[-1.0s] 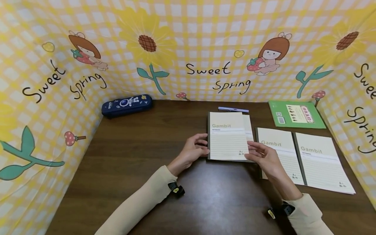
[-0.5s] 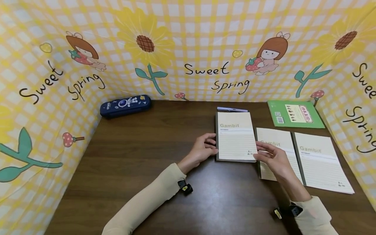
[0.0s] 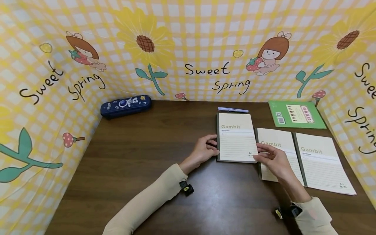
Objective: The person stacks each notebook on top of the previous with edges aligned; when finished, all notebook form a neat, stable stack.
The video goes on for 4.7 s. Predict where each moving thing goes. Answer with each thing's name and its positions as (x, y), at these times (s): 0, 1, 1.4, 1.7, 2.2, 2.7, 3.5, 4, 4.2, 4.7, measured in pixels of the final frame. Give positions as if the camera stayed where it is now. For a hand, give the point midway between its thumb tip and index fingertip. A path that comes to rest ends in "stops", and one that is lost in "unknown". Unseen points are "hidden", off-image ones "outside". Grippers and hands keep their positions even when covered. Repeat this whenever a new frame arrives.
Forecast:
cream Gambit notebook: (279, 154) (279, 154) (279, 154) (279, 154) (279, 154) (279, 154) (278, 155) (278, 158) (279, 160) (278, 165)
left hand: (212, 143) (211, 144) (211, 144) (211, 143) (226, 149) (250, 174) (259, 191) unknown
right hand: (247, 149) (245, 150) (245, 150) (246, 149) (252, 152) (265, 159) (273, 171) (273, 176) (272, 179) (271, 185)

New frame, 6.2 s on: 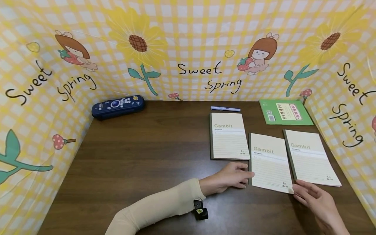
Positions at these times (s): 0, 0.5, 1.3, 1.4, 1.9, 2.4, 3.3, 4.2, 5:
cream Gambit notebook: (270, 162) (270, 162) (274, 163) (274, 164) (275, 163) (268, 152) (237, 136) (229, 135) (228, 135)
left hand: (244, 170) (244, 169) (246, 174) (246, 174) (245, 174) (238, 167) (212, 151) (205, 149) (205, 150)
right hand: (283, 181) (283, 183) (289, 184) (289, 185) (292, 185) (282, 175) (249, 153) (241, 150) (240, 150)

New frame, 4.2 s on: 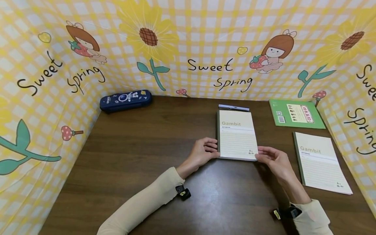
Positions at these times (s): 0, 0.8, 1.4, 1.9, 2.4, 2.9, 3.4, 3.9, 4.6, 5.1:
left hand: (212, 148) (212, 149) (211, 148) (211, 148) (212, 142) (224, 147) (245, 161) (273, 181) (299, 192) (295, 192)
right hand: (249, 150) (248, 151) (248, 151) (247, 151) (252, 151) (265, 156) (279, 166) (301, 172) (324, 183) (321, 184)

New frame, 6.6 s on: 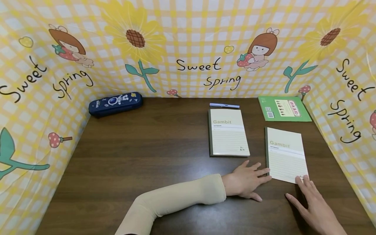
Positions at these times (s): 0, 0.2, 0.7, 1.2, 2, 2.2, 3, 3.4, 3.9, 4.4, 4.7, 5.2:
cream Gambit notebook: (286, 155) (284, 155) (285, 156) (286, 156) (284, 158) (286, 161) (282, 160) (271, 152) (250, 140) (235, 133) (231, 131) (229, 131)
right hand: (284, 182) (283, 182) (295, 174) (300, 171) (296, 177) (296, 179) (291, 177) (281, 169) (260, 155) (246, 146) (242, 143) (240, 143)

